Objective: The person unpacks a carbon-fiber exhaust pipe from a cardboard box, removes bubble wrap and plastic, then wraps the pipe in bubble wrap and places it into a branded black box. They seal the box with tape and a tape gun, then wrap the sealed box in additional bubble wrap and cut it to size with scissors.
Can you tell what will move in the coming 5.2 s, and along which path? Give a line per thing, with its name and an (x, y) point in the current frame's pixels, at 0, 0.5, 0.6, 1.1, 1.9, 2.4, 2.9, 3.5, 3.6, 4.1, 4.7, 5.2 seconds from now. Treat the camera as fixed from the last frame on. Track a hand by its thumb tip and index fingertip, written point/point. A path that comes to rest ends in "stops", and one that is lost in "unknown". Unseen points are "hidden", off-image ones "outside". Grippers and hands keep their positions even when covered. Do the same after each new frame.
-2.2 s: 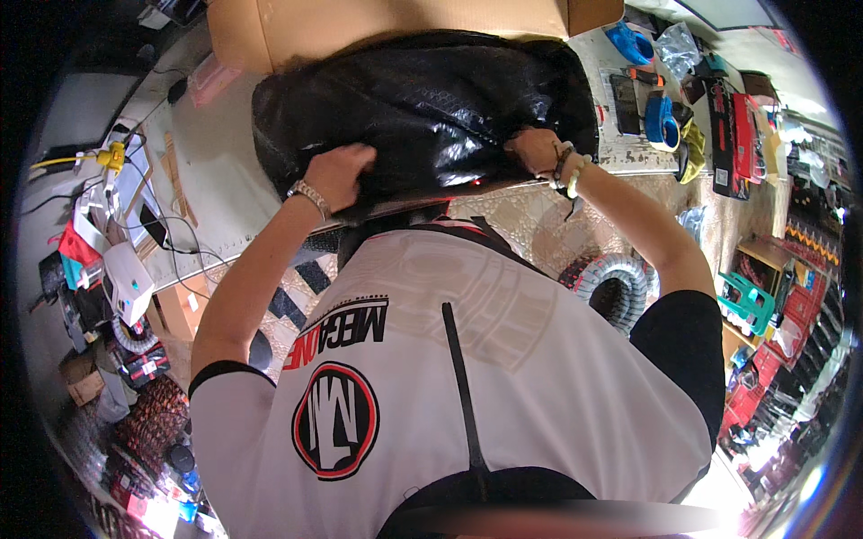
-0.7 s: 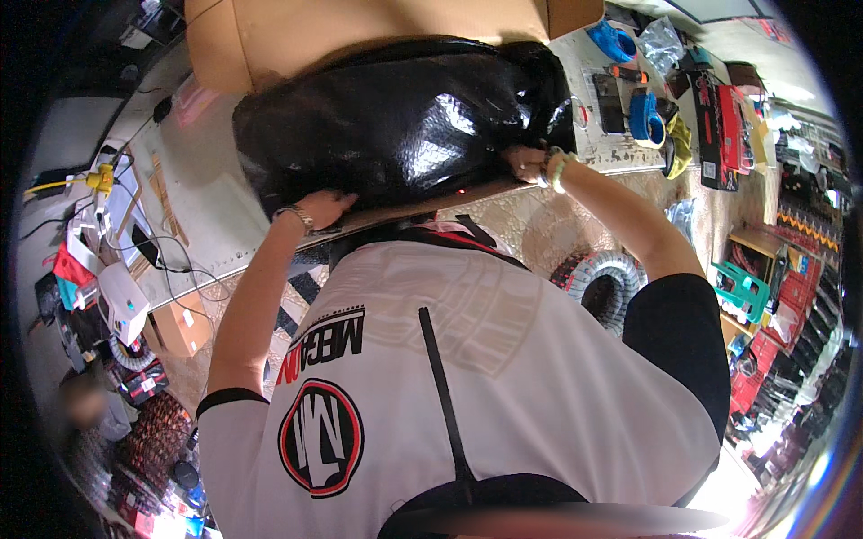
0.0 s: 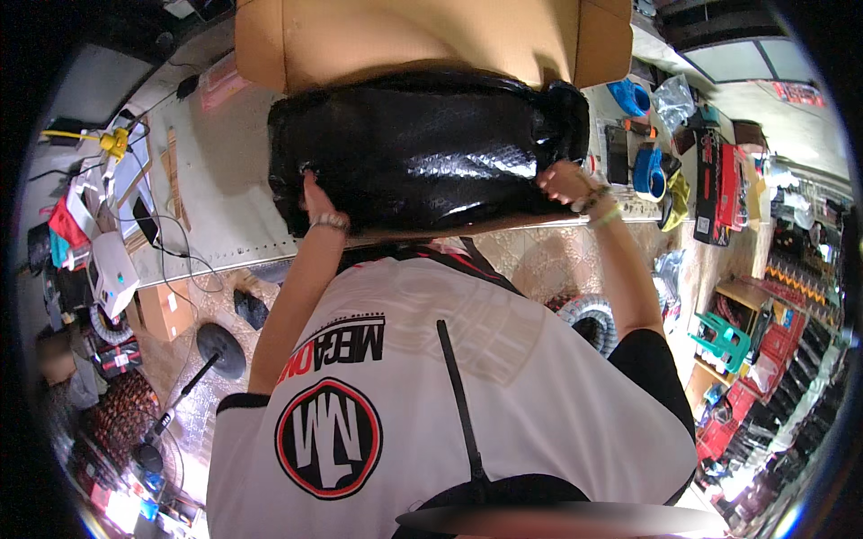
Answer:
black bubble-wrapped bundle: (426, 151) (422, 149) (417, 151) (428, 158) (433, 145) (435, 170) stops
black TRC cardboard box: (429, 61) (429, 61) (429, 61) (429, 61) (429, 61) (429, 61) (442, 78) (436, 109) (441, 111) (457, 119) stops
left hand: (305, 167)/(322, 164) (291, 192)/(313, 179) (286, 192)/(315, 177) (323, 180)/(343, 177) (329, 128)/(301, 106) (240, 106)/(237, 101) (208, 69)/(236, 60) (241, 82)/(271, 75) (250, 79)/(281, 72) (284, 53)/(305, 64) (274, 100)/(306, 109) (272, 87)/(303, 108)
right hand: (540, 172)/(547, 175) (530, 98)/(538, 98) (480, 81)/(485, 81) (295, 120)/(314, 110) (519, 128)/(547, 109) (624, 96)/(615, 91) (658, 87)/(616, 75) (647, 85)/(615, 92) (649, 81)/(619, 87) (648, 80)/(621, 86) (645, 83)/(619, 89) (634, 90)/(614, 97)

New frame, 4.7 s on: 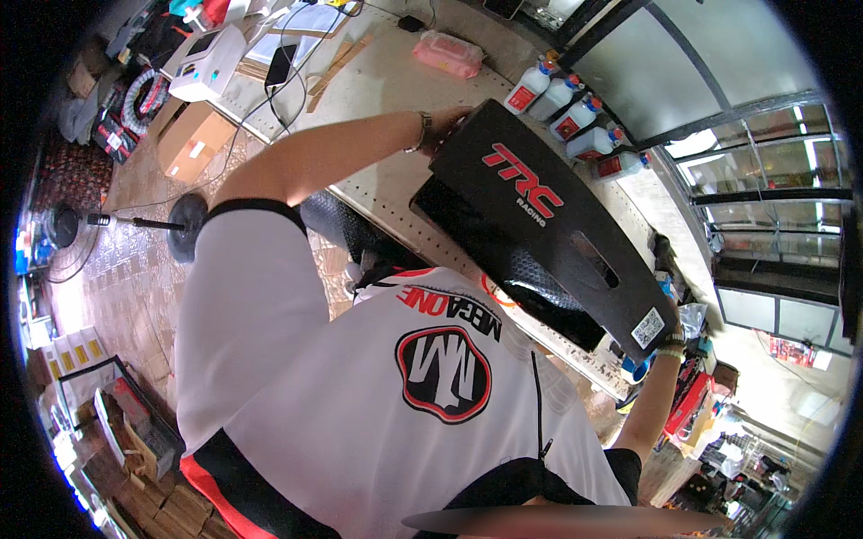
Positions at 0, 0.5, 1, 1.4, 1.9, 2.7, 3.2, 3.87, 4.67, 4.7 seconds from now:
black TRC cardboard box: (546, 236) (549, 235) (515, 242) (501, 254) (494, 259) (482, 265) (478, 264) (483, 263) (517, 197) (521, 195)
left hand: (483, 108)/(486, 135) (500, 102)/(490, 132) (480, 164)/(487, 131) (465, 164)/(461, 127) (406, 181)/(389, 196) (375, 187)/(364, 193) (380, 191)/(363, 199) (396, 215)/(379, 206) (479, 95)/(452, 93) (485, 91)/(459, 89)
right hand: (683, 292)/(663, 287) (673, 293)/(655, 290) (612, 322)/(613, 318) (599, 321)/(601, 325) (586, 345)/(567, 338) (583, 355)/(562, 353) (579, 357)/(566, 356) (582, 363)/(584, 365) (644, 265)/(631, 285) (642, 260)/(636, 284)

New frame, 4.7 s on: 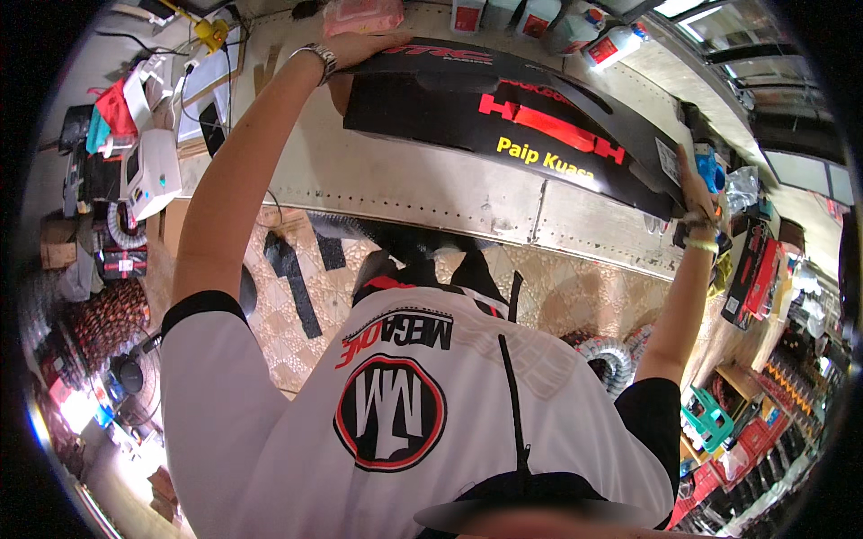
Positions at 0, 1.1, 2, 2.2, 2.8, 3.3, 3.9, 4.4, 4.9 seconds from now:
black TRC cardboard box: (519, 121) (542, 120) (542, 125) (542, 119) (563, 138) (571, 134) (558, 135) (554, 133) (552, 141)
left hand: (412, 45)/(387, 52) (389, 47)/(354, 25) (575, 96)/(548, 53) (576, 119)/(562, 65) (510, 148)/(584, 99) (552, 183)/(609, 139) (583, 179)/(622, 157) (582, 175)/(622, 157) (586, 192)/(618, 171)
right hand: (679, 152)/(680, 175) (429, 155)/(444, 103) (540, 170)/(584, 122) (538, 165)/(568, 142) (630, 210)/(665, 168) (625, 208)/(649, 177) (611, 193)/(618, 169) (612, 197)/(618, 170) (611, 202)/(614, 187)

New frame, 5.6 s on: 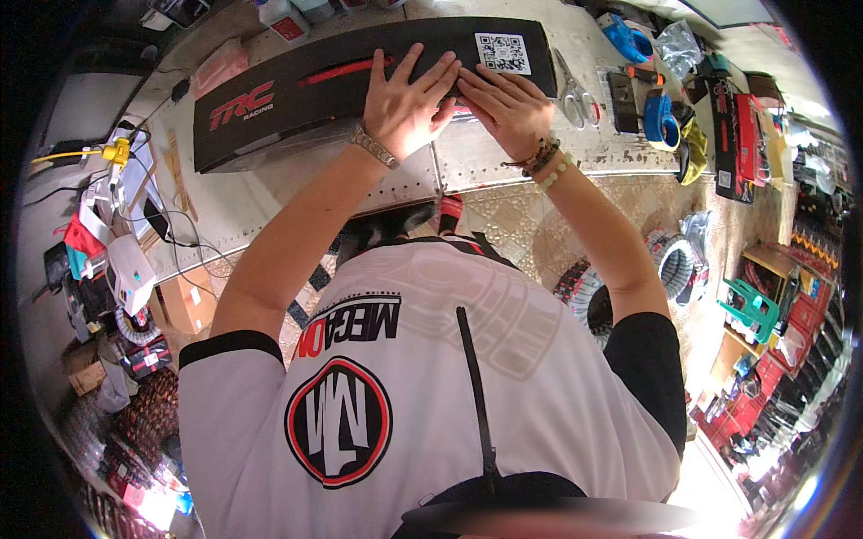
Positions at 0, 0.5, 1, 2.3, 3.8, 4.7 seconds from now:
black TRC cardboard box: (371, 88) (374, 95) (373, 84) (358, 94) (333, 106) (344, 101)
left hand: (446, 98)/(457, 64) (448, 107)/(458, 72) (448, 87)/(456, 62) (415, 108)/(419, 78) (253, 134)/(206, 111) (216, 118)/(196, 114)

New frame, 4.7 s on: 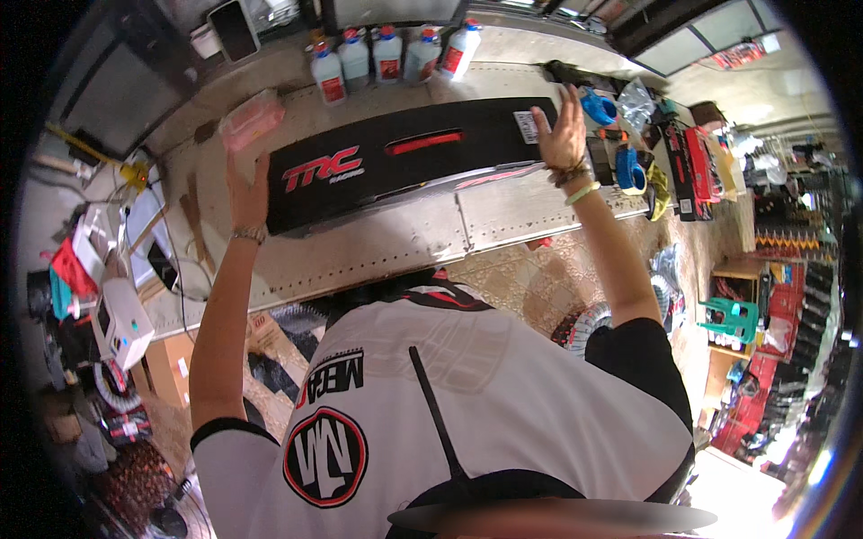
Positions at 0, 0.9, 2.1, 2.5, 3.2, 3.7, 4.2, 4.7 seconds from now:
black TRC cardboard box: (411, 159) (418, 218) (421, 225) (404, 240) (427, 227) (426, 227) (429, 228) (427, 202)
left hand: (275, 156)/(246, 150) (272, 285)/(287, 281) (288, 248)/(287, 258) (300, 249)/(300, 254) (320, 275)/(302, 272) (318, 265)/(297, 241) (327, 259)/(297, 242) (276, 253)/(264, 246)
right hand: (523, 113)/(556, 94) (580, 222)/(582, 208) (437, 210)/(428, 177) (284, 234)/(288, 227) (279, 240)/(289, 227) (396, 207)/(415, 168) (516, 217)/(546, 190) (568, 174)/(561, 183)

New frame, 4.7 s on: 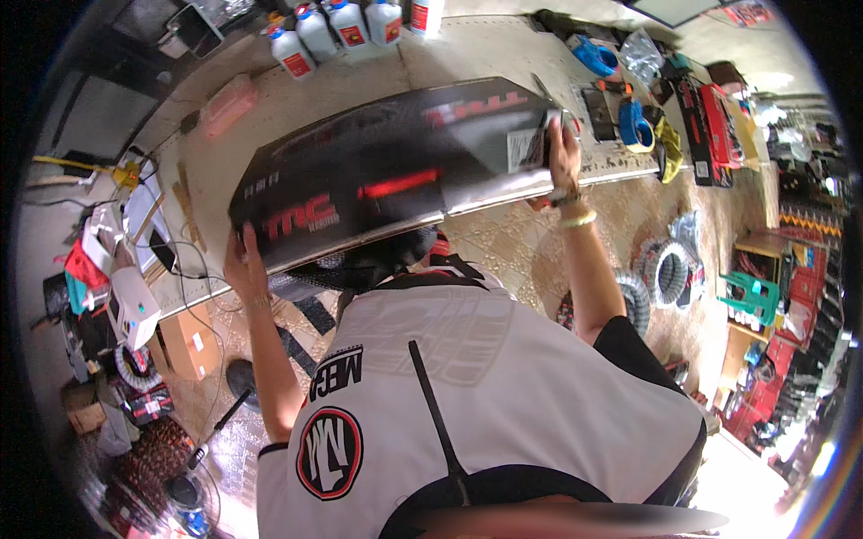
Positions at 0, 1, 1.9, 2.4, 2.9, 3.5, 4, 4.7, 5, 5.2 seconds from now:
black TRC cardboard box: (394, 164) (378, 110) (381, 116) stops
blue tape dispenser with clear tape: (635, 125) (635, 125) (635, 125) (635, 125) (644, 119) (610, 194) (570, 195) (562, 204) (541, 206) (527, 202)
left hand: (245, 229)/(240, 223) (337, 104)/(299, 72) (388, 162)/(385, 99) (394, 149)/(394, 108) (546, 113)/(548, 87) (591, 119)/(591, 123) (587, 116)/(591, 126) (524, 42)/(523, 45) (488, 51)/(490, 54) (468, 56)/(467, 59)
right hand: (552, 126)/(548, 137) (422, 32)/outside (420, 148)/(405, 111) (579, 98)/(609, 95) (636, 139)/(647, 134) (624, 227)/(622, 198) (588, 236)/(585, 205) (568, 250)/(585, 217) (544, 248)/(555, 226) (532, 236)/(539, 224)

